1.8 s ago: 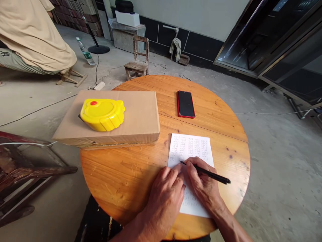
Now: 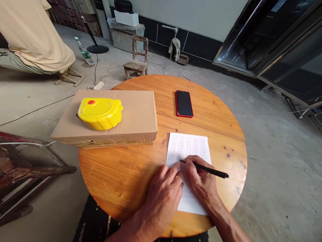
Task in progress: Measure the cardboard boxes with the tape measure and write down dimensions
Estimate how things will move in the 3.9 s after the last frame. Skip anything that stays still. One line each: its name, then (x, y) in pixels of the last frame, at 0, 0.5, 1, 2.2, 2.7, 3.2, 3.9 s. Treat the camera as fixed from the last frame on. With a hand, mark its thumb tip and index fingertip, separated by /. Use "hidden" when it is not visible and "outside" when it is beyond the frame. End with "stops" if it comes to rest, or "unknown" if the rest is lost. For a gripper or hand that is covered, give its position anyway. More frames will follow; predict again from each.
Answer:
black pen: (205, 169) (205, 168) (210, 169) (206, 168) (217, 169) (244, 179) (226, 195)
left hand: (178, 181)/(184, 180) (178, 182)/(183, 178) (178, 181)/(184, 175) (178, 181)/(185, 175) (178, 181)/(185, 175) (178, 181)/(184, 177) (182, 217)/(191, 201)
right hand: (188, 160)/(184, 164) (188, 160)/(185, 164) (192, 159)/(188, 164) (190, 159)/(186, 163) (197, 157)/(194, 161) (221, 166)/(215, 164) (215, 185)/(209, 175)

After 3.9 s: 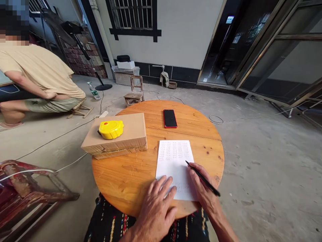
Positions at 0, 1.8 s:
black pen: (202, 178) (167, 154)
left hand: (172, 204)/(178, 188) (86, 164)/(88, 153)
right hand: (193, 171)/(190, 166) (170, 156)/(169, 148)

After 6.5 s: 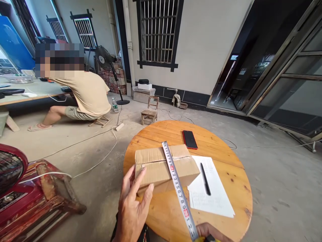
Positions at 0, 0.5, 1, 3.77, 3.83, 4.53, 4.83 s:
black pen: (205, 179) (205, 179) (205, 179) (205, 179) (205, 179) (205, 179) (214, 183)
yellow tape measure: hidden hidden (238, 227) (180, 205) (178, 187) (154, 153) (154, 153)
brown cardboard box: (165, 169) (165, 169) (166, 168) (153, 156) stops
left hand: (149, 183)/(146, 169) (147, 184)/(145, 170) (146, 188)/(126, 169) (151, 196)/(151, 176) (151, 194)/(151, 174) (140, 172)/(138, 158) unknown

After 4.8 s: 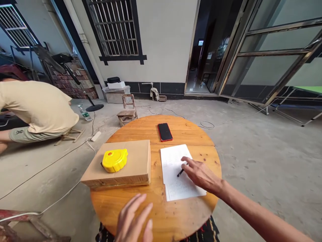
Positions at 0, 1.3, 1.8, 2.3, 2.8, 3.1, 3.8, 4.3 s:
black pen: (184, 169) (200, 166) (193, 161) (188, 162) stops
right hand: (190, 168)/(185, 170) (192, 166)/(189, 169) (183, 163)/(182, 169) (181, 166)/(180, 171) stops

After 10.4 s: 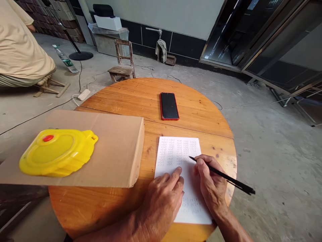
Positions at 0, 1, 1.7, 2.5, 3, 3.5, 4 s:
black pen: (221, 175) (222, 204) (223, 216) (193, 166) (192, 163) (192, 163) hidden
yellow tape measure: (58, 153) (58, 153) (58, 153) (58, 153) (58, 153) (58, 153) (106, 148)
brown cardboard box: (76, 150) (76, 150) (76, 150) (76, 150) (76, 150) (76, 150) (80, 160)
left hand: (177, 188)/(184, 181) (159, 215)/(169, 202) (160, 211)/(172, 198) (164, 201)/(174, 190) (166, 207)/(176, 195) outside outside/(39, 139)
right hand: (199, 159)/(195, 163) (209, 193)/(203, 180) (208, 203)/(203, 191) (204, 167)/(190, 159) (210, 175)/(202, 164) (195, 178)/(193, 160) (76, 169)/(107, 129)

